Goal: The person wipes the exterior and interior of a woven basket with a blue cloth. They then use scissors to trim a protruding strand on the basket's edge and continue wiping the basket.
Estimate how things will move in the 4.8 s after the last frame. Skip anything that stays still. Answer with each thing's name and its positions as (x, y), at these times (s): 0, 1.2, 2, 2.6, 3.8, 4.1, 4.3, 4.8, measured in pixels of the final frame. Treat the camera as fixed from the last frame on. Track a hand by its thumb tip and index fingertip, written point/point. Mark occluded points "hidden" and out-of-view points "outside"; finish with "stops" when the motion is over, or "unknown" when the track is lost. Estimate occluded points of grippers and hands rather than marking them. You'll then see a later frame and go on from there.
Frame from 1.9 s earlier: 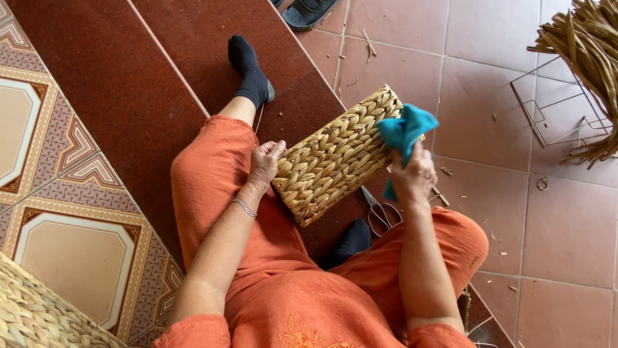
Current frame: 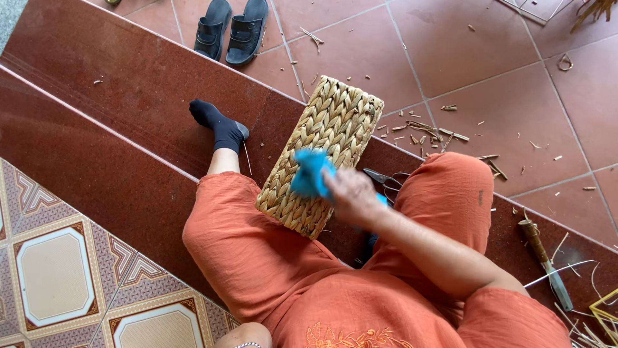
rectangular woven basket: (321, 155) (314, 149) (315, 143) (319, 137) (320, 141) (315, 146) (318, 144) (321, 141)
blue cloth: (314, 175) (322, 108) (304, 106) (275, 172) (287, 185) (342, 77) (324, 98) (299, 159)
right hand: (329, 191)/(326, 169) (338, 124)/(335, 103) (322, 119)/(318, 102) (302, 176)/(284, 156) (314, 182)/(291, 174) (348, 103)/(348, 78) (338, 119)/(333, 97) (325, 162)/(310, 152)

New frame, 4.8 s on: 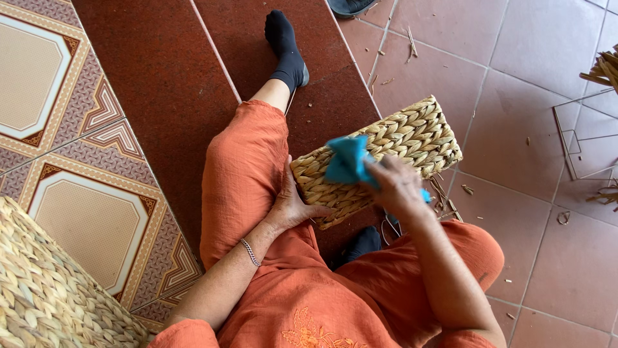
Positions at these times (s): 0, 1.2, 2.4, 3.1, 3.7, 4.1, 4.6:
blue cloth: (350, 161) (440, 112) (400, 125) (446, 118) (323, 190) (433, 140) (338, 194)
left hand: (329, 215)/(284, 158) (330, 216)/(286, 155) (329, 214)/(286, 156) (330, 215)/(287, 156) (323, 194)/(299, 161) (331, 215)/(286, 157) (333, 209)/(299, 158)
right hand: (370, 182)/(364, 164) (420, 132)/(444, 117) (389, 150)/(410, 131) (427, 141)/(450, 127) (343, 209)/(340, 183) (418, 164)/(440, 147) (351, 213)/(357, 191)

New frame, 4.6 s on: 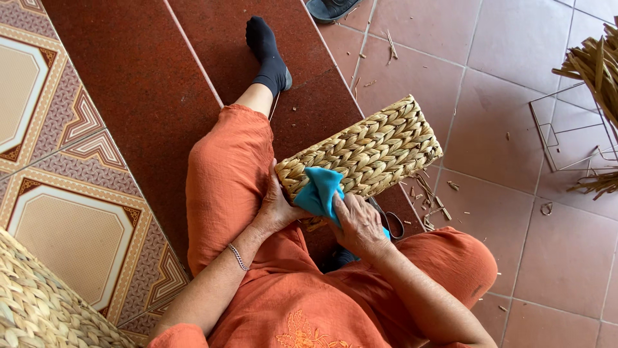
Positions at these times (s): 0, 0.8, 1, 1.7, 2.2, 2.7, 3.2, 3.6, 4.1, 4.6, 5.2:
blue cloth: (322, 192) (338, 185) (330, 194) (360, 174) (414, 145) (366, 169) (399, 147) (395, 145) (358, 160) (411, 142) (402, 144)
right hand: (335, 211)/(340, 189) (345, 210)/(356, 188) (343, 214)/(348, 193) (360, 199)/(374, 181) (402, 164)/(422, 152) (364, 188)/(378, 177) (391, 168)/(409, 157) (388, 167)/(402, 159) (360, 181)/(371, 170) (396, 163)/(414, 156) (391, 167)/(409, 154)

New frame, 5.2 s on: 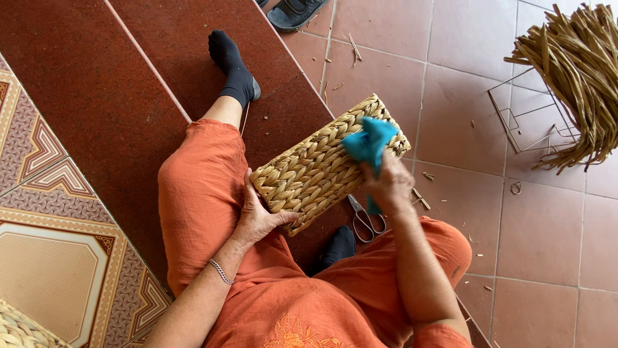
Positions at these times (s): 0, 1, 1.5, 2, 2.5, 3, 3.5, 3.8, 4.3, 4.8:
blue cloth: (370, 142) (358, 146) (341, 162) (359, 147) (325, 169) (359, 146) (326, 172) (295, 202) stops
left hand: (296, 217)/(247, 168) (297, 216)/(249, 168) (295, 216)/(249, 168) (296, 217)/(251, 168) (296, 216)/(251, 169) (296, 216)/(250, 168) (296, 216)/(250, 168) (295, 213)/(260, 169) (295, 217)/(254, 169) (295, 218)/(254, 169)
right hand: (362, 164)/(378, 151) (356, 169)/(368, 159) (342, 184)/(354, 166) (355, 170)/(367, 157) (329, 190)/(341, 171) (355, 168)/(369, 155) (329, 194)/(338, 176) (304, 227)/(308, 200) stops

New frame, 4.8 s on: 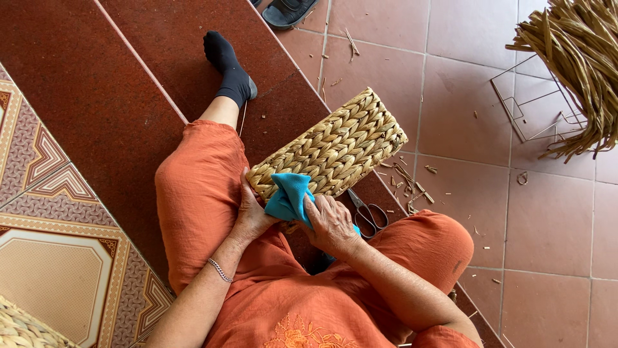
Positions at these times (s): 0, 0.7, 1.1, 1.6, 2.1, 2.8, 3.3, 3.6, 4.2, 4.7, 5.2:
blue cloth: (291, 198) (298, 188) (301, 183) (301, 184) (363, 134) (331, 138) (298, 151) (314, 123) (273, 169) (393, 100) (283, 180)
right hand: (302, 224)/(304, 195) (308, 213)/(312, 185) (312, 209)/(314, 180) (313, 211)/(315, 182) (358, 159)/(372, 141) (343, 158)/(346, 140) (318, 170)/(314, 151) (332, 141)/(332, 128) (299, 183)/(291, 162) (377, 121)/(396, 107) (304, 193)/(300, 174)

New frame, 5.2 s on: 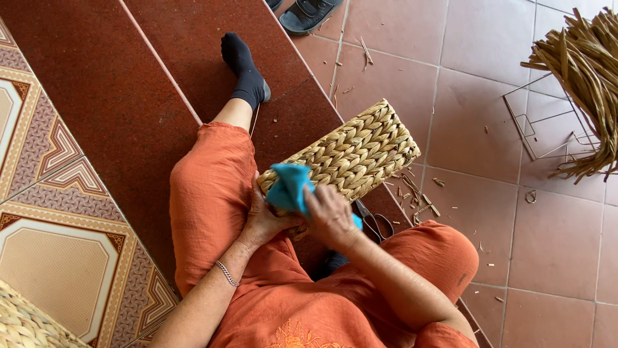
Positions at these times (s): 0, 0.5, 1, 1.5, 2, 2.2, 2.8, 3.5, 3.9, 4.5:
rectangular woven basket: (341, 165) (336, 170) (338, 170) (330, 171) (328, 165) (330, 162) (331, 159) (371, 131) (369, 128) (363, 127)
blue cloth: (292, 189) (386, 131) (334, 165) (379, 128) (357, 128) (421, 120) (424, 136) (365, 171) (328, 157) (314, 159)
left hand: (300, 216)/(264, 173) (302, 221)/(254, 170) (301, 221)/(259, 172) (301, 211)/(257, 164) (299, 204)/(258, 161) (292, 183)/(254, 152) (339, 131)/(323, 122) (297, 124)/(306, 134) (304, 126)/(311, 136) (295, 128)/(299, 146)
right hand: (311, 203)/(310, 184) (379, 152)/(394, 136) (339, 186)/(349, 170) (373, 152)/(388, 134) (357, 150)/(370, 134) (406, 131)/(424, 126) (424, 132)/(417, 135) (362, 201)/(379, 181) (337, 183)/(350, 157) (338, 178)/(332, 152)

